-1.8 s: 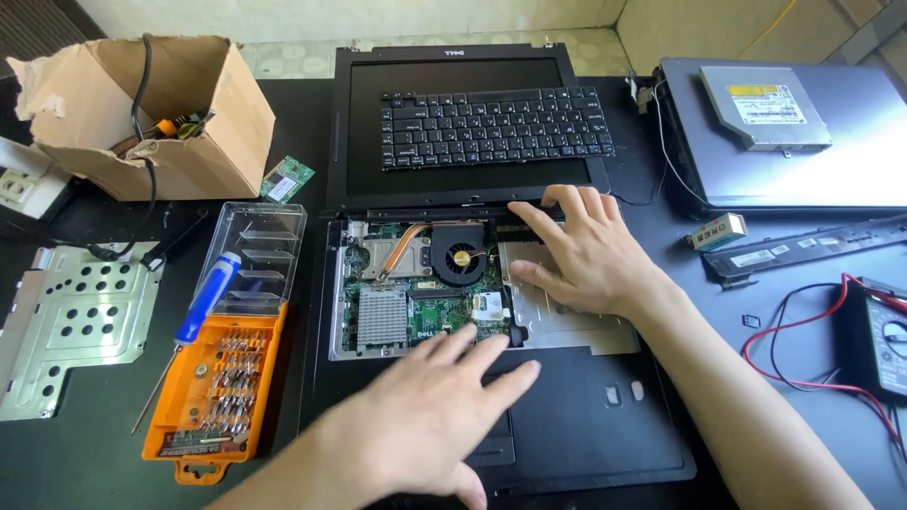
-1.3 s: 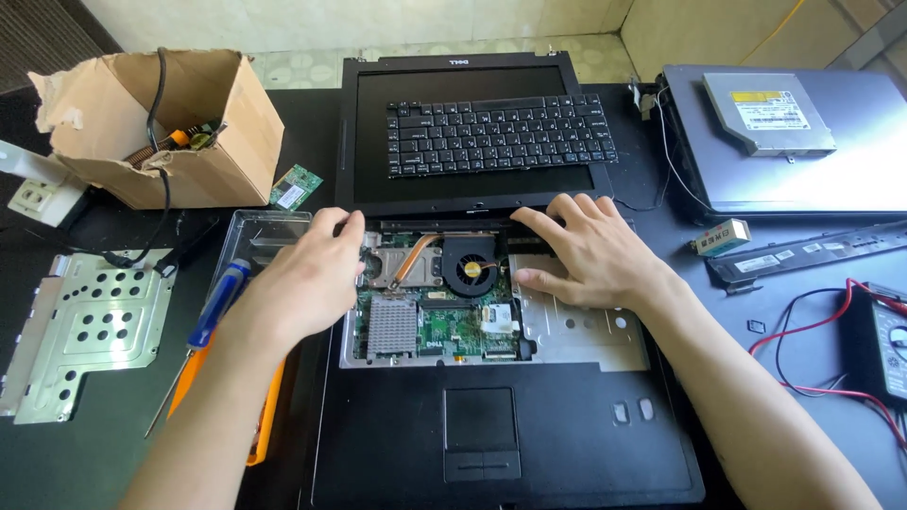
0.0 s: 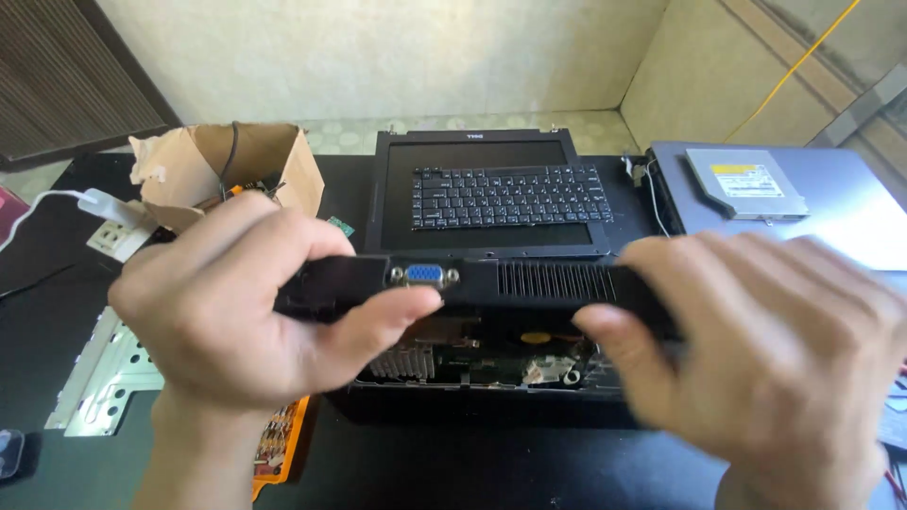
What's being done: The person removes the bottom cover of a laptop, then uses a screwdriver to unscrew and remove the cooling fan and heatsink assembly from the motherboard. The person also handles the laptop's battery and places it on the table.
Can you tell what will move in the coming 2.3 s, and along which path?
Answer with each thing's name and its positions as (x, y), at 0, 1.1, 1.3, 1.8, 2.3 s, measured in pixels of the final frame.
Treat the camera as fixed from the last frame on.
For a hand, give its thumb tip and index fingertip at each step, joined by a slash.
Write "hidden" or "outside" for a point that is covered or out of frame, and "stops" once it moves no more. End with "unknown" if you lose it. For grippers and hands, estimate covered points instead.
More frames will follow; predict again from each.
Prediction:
black laptop base with exposed motherboard: (527, 366) (542, 372) (520, 387) (504, 377) (502, 379)
left hand: (427, 298)/(330, 269) (475, 173)/(418, 239) (457, 203)/(407, 270) (424, 384)/(400, 305) (435, 386)/(403, 305)
right hand: (585, 310)/(635, 281) (671, 213)/(755, 255) (578, 228)/(613, 249) (532, 255)/(583, 292) (498, 485)/(464, 352)

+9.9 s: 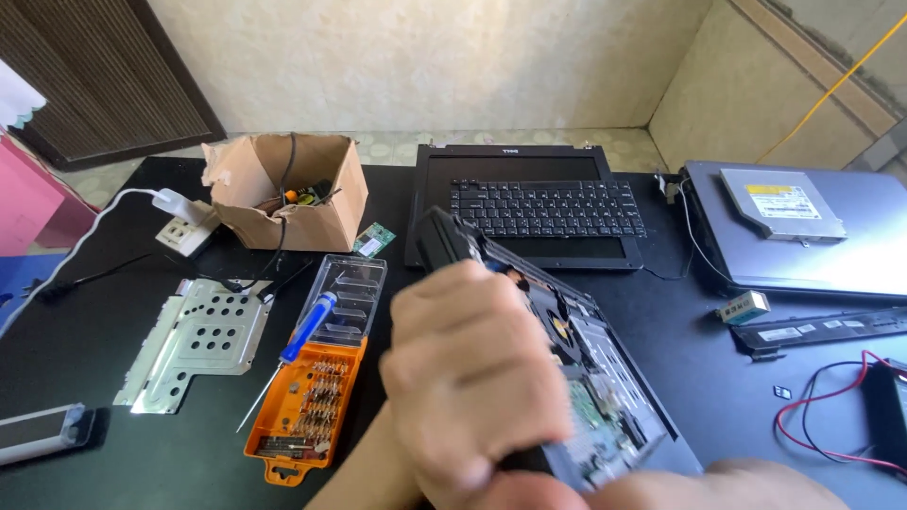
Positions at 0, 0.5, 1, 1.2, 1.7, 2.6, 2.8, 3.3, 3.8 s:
black laptop base with exposed motherboard: (588, 404) (565, 270) (608, 335) (595, 312) (607, 323) (598, 331) (605, 338) (664, 344) (683, 388)

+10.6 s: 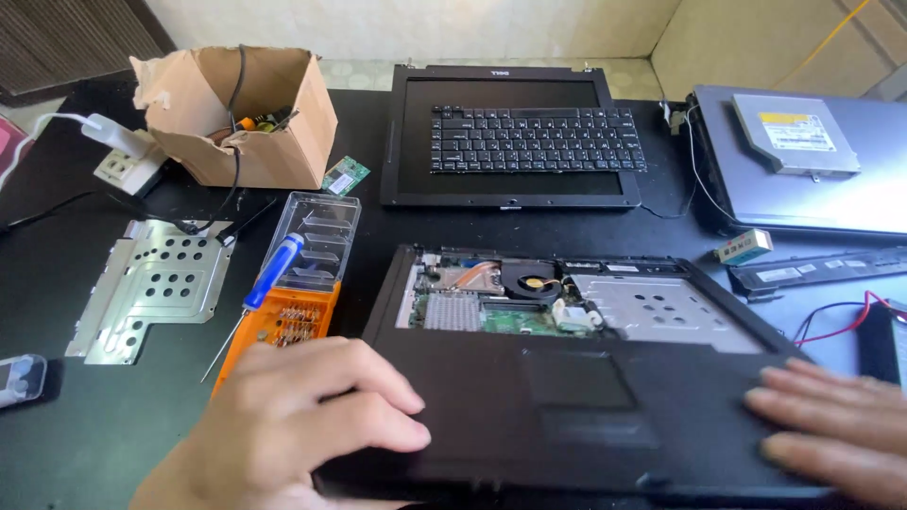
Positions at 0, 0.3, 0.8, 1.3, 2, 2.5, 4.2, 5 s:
black laptop base with exposed motherboard: (567, 333) (552, 342) (558, 344) (545, 340) (549, 342) (564, 338) (546, 313) (545, 313)
left hand: (434, 506)/(414, 438) outside/(472, 443) (513, 437)/(500, 329) (505, 421)/(477, 320) (413, 194)/(417, 232) (397, 178)/(411, 230) (645, 31)/(642, 60) unknown
right hand: outside/(769, 444) outside/(642, 462) (652, 460)/(626, 406) (417, 201)/(467, 232) (414, 208)/(455, 236) (553, 159)/(595, 224) (705, 292)/(708, 338) (689, 302)/(693, 360)

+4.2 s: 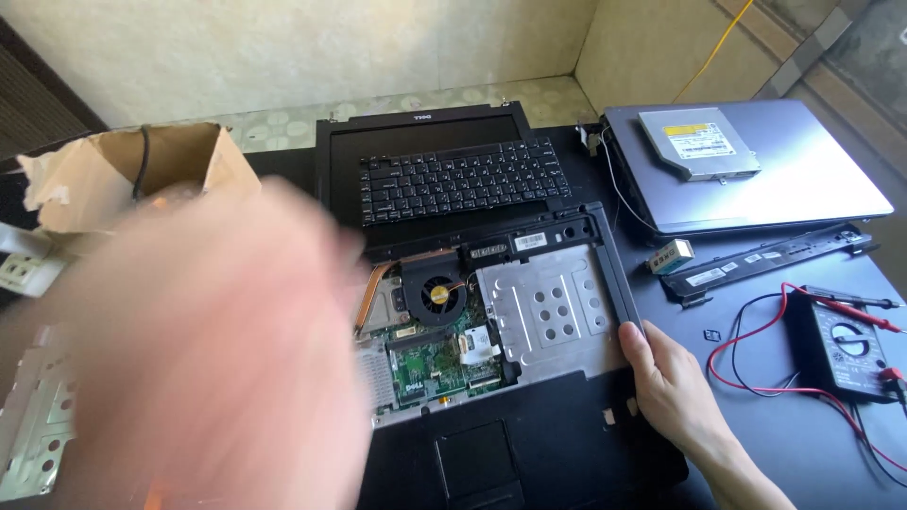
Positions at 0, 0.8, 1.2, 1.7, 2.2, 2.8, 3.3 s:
right hand: (626, 324)/(639, 367) (614, 336)/(628, 391) (598, 341)/(636, 365) (567, 492)/(512, 386) outside/(441, 431) outside/(440, 402) (345, 470)/(307, 418)

